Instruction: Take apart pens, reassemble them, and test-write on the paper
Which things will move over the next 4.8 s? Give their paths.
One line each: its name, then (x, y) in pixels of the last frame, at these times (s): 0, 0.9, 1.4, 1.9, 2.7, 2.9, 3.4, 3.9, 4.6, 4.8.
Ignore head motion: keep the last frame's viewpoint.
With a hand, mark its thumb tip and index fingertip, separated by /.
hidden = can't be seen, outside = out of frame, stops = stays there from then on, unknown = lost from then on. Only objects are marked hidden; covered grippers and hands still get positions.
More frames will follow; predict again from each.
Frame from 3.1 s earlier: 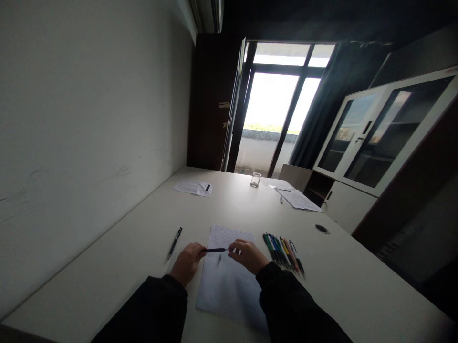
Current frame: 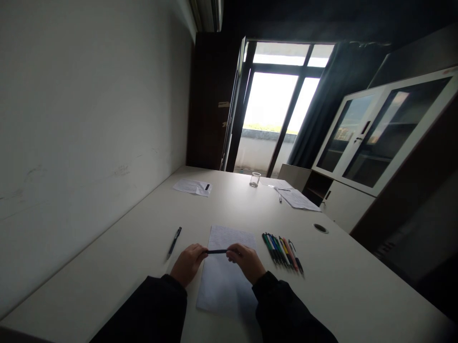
black pen: (217, 252) (220, 258) (224, 263) (227, 265) (228, 261) (228, 262) (228, 255) stops
left hand: (206, 254)/(210, 255) (208, 258)/(213, 258) (211, 262)/(216, 261) (215, 263)/(220, 262) (214, 257)/(214, 254) (213, 253)/(212, 250) (220, 237)/(216, 233) (226, 238)/(223, 233) (224, 237)/(220, 229) (223, 238)/(219, 234)
right hand: (229, 250)/(228, 255) (230, 259)/(230, 260) (233, 265)/(234, 267) (239, 265)/(240, 282) (239, 267)/(238, 268) (238, 270)/(235, 268) (232, 271)/(232, 269) (231, 270)/(232, 269) (231, 267)/(232, 267) (231, 266)/(232, 267)

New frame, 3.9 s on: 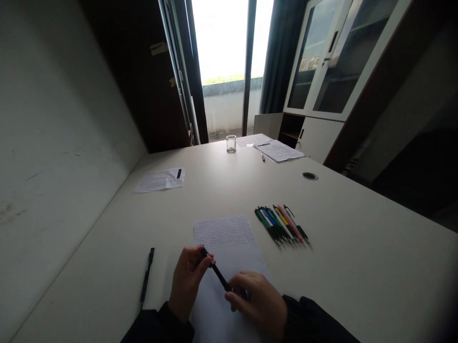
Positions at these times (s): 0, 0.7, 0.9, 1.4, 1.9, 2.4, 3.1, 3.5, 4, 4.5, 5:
black pen: (218, 273) (218, 275) (218, 276) (231, 256) (234, 237) (222, 240) (223, 241) stops
left hand: (209, 259)/(203, 250) (205, 258)/(197, 246) (205, 258)/(199, 252) (189, 254)/(196, 252) (209, 292)/(221, 280) (206, 289)/(216, 267) (204, 284)/(210, 259) stops
right hand: (228, 297)/(229, 296) (226, 296)/(228, 296) (226, 296)/(228, 296) (231, 274)/(236, 278) (211, 238)/(215, 242) (206, 241)/(212, 251) stops

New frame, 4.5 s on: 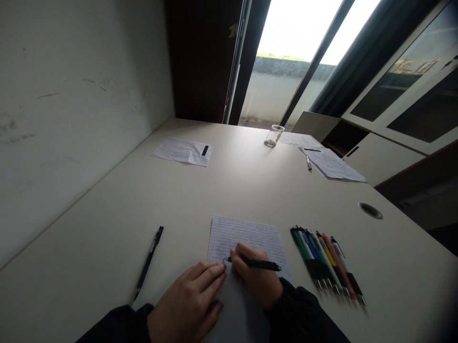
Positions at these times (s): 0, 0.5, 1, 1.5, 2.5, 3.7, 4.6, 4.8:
black pen: (254, 263) (255, 264) (262, 269) (255, 262) (254, 262) (254, 263) (289, 281) (290, 288)
left hand: (216, 302)/(234, 276) (215, 302)/(233, 278) (216, 304)/(232, 278) (222, 316)/(231, 278) (222, 316)/(232, 278) (225, 316)/(233, 279) (222, 316)/(238, 287) (223, 316)/(240, 289)
right hand: (231, 250)/(238, 268) (232, 253)/(240, 267) (233, 256)/(232, 267) (231, 252)/(238, 265) (230, 252)/(239, 268) (230, 253)/(239, 269) (279, 264)/(294, 235) (280, 271)/(288, 241)

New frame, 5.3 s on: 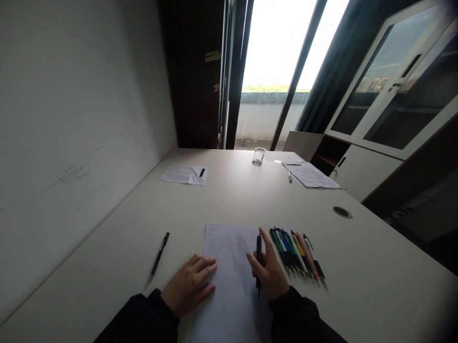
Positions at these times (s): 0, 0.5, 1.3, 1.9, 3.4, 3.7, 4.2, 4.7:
black pen: (258, 264) (261, 265) (270, 272) (288, 269) (319, 261) stops
dark blue pen: (158, 258) (158, 258) (158, 258) (158, 258) (158, 258) (158, 258) (163, 254) (196, 263)
left hand: (212, 287)/(222, 267) (213, 285)/(223, 269) (211, 285)/(225, 268) (210, 289)/(224, 270) (207, 278)/(217, 273) (168, 256)/(167, 254) (166, 258)/(159, 266) (211, 269)/(207, 268)
right hand: (249, 252)/(261, 230) (256, 257)/(255, 237) (265, 263)/(264, 244) (283, 262)/(278, 252) (320, 247)/(319, 244) (330, 250)/(326, 249) (336, 262)/(328, 259) (274, 275)/(263, 273)

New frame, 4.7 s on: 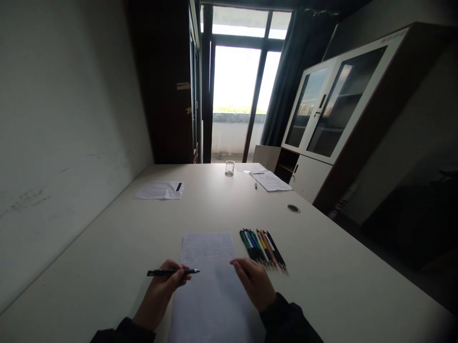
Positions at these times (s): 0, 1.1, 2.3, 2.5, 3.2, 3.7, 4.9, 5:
dark blue pen: (172, 272) (192, 274) (193, 283) stops
left hand: (185, 269)/(182, 272) (185, 278)/(188, 270) (188, 285)/(196, 284) (189, 286)/(196, 288) stops
right hand: (237, 264)/(230, 265) (211, 273)/(212, 279) (210, 279)/(209, 284) (211, 278)/(211, 286) (207, 280)/(205, 274) (208, 287)/(208, 275) (207, 280)/(207, 278) (209, 277)/(209, 280)

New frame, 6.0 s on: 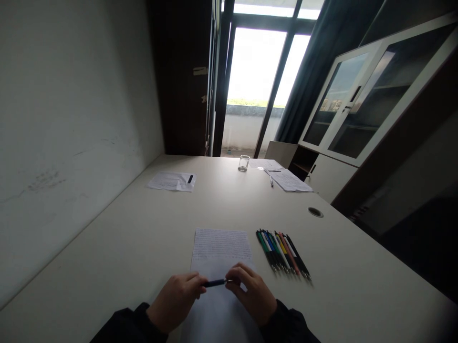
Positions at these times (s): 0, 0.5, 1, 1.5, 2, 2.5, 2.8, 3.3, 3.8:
left hand: (200, 288)/(208, 288) (200, 285)/(214, 273) (190, 294)/(219, 283) (191, 300)/(220, 283) (191, 298)/(220, 281) (190, 298)/(219, 282) (191, 299)/(219, 283) (191, 297)/(219, 283) (188, 295)/(216, 279)
right hand: (228, 282)/(228, 282) (228, 283)/(227, 281) (223, 285)/(229, 287) (223, 286)/(227, 288) (224, 284)/(226, 286) (225, 280)/(226, 283) (223, 284)/(223, 278) (223, 282)/(221, 283) (231, 272)/(229, 275)

